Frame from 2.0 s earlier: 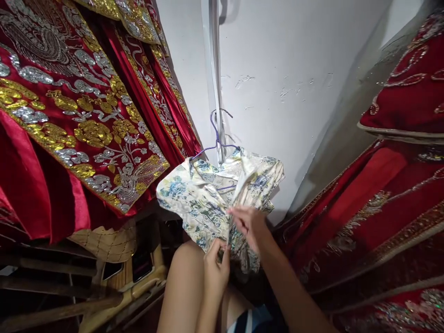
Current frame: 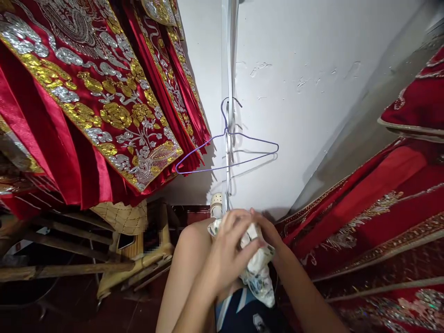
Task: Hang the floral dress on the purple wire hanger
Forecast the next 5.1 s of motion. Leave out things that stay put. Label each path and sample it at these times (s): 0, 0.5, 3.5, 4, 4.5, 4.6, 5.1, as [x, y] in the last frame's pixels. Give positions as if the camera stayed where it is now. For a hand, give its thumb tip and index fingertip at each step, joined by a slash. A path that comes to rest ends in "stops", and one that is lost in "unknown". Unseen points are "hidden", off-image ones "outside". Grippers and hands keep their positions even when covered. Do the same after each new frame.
white floral dress: [255, 257] [254, 248] hidden [203, 216] [231, 201] [234, 200] [222, 200]
purple wire hanger: [227, 148] [227, 148] hidden hidden [229, 137] [234, 138] [236, 139]
left hand: [258, 237]/[264, 221] [228, 234]/[216, 240] unknown
right hand: [251, 210]/[245, 225] [266, 234]/[264, 234] [258, 182]/[231, 186] [282, 167]/[276, 175] [288, 158]/[280, 162] [299, 170]/[292, 171] [233, 220]/[237, 235]

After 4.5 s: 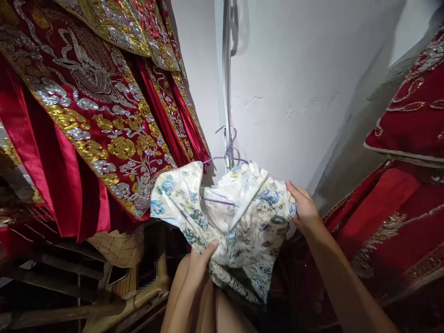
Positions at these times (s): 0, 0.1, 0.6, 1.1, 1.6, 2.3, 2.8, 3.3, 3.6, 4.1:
white floral dress: [232, 227] [236, 226] [224, 225] [231, 214] [238, 225] [239, 219] [235, 212] [257, 282] [257, 281] [221, 239]
right hand: [286, 181]/[279, 184] [300, 192]/[293, 193] [236, 249]/[241, 267] [239, 254]/[241, 273] [243, 197]/[243, 207] [239, 182]/[240, 193] [240, 228]/[243, 243] [262, 235]/[246, 252] [253, 264]/[251, 261] [232, 185]/[230, 189]

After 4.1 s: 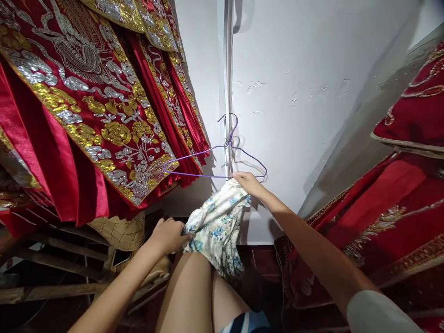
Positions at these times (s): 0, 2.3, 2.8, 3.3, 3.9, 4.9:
white floral dress: [219, 227] [236, 241] [221, 193] [221, 221] [224, 212] [230, 204]
purple wire hanger: [226, 157] [218, 179] [222, 167] [225, 157] stops
left hand: [192, 236]/[182, 240] [221, 176]/[213, 153] unknown

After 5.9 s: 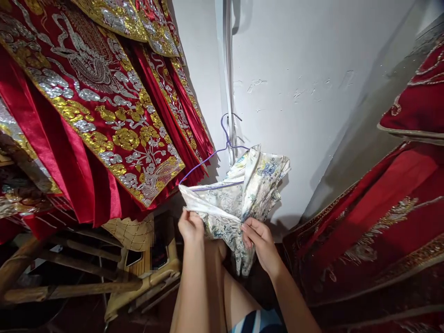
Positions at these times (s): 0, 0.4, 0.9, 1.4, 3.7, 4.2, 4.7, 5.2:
white floral dress: [239, 202] [259, 241] [263, 240] [222, 215] [246, 197] [196, 255] [258, 208] [241, 200]
purple wire hanger: [227, 158] [227, 158] [227, 158] [227, 158] [222, 140] [242, 142] [260, 144] [235, 156]
left hand: [193, 205]/[197, 206] [253, 218]/[255, 225] [245, 236]/[235, 244] [184, 206]/[183, 210] [189, 172]/[188, 165] unknown
right hand: [243, 225]/[246, 235] [272, 220]/[258, 235] [270, 205]/[278, 202] [241, 177]/[240, 179] [304, 131]/[285, 136] [252, 205]/[245, 192] [324, 155]/[316, 167] [295, 153]/[288, 163]

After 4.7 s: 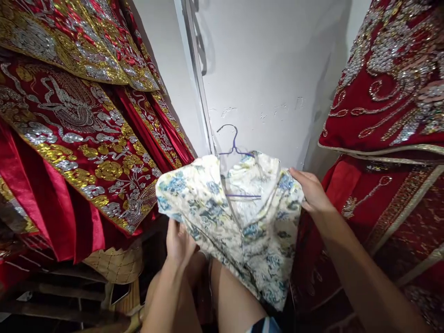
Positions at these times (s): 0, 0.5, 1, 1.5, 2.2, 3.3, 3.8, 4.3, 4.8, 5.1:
white floral dress: [239, 222] [223, 216] [226, 215] [227, 203] [232, 210] [210, 218] [223, 208] [220, 214] [218, 220] [218, 215]
purple wire hanger: [234, 164] [214, 175] stops
right hand: [285, 170]/[283, 179] [264, 169]/[262, 177] [271, 180]/[275, 178] [224, 220]/[227, 223] [230, 215]/[229, 225] [230, 245]/[231, 254] [231, 247]/[232, 260] [217, 187]/[217, 195] [219, 196]/[223, 204] [221, 219]/[225, 226]

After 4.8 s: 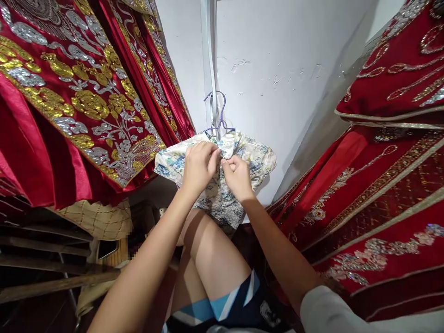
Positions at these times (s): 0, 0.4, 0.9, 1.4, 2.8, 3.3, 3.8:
white floral dress: [219, 180] [217, 177] [232, 175] [253, 174] [255, 197] [229, 186] [229, 173]
left hand: [218, 152]/[219, 155] [190, 137]/[193, 142] unknown
right hand: [221, 158]/[224, 167] [218, 183]/[221, 190] [227, 206]/[230, 215] [237, 205]/[239, 214] [276, 151]/[280, 151] [248, 146]/[245, 140] [255, 136]/[255, 132]

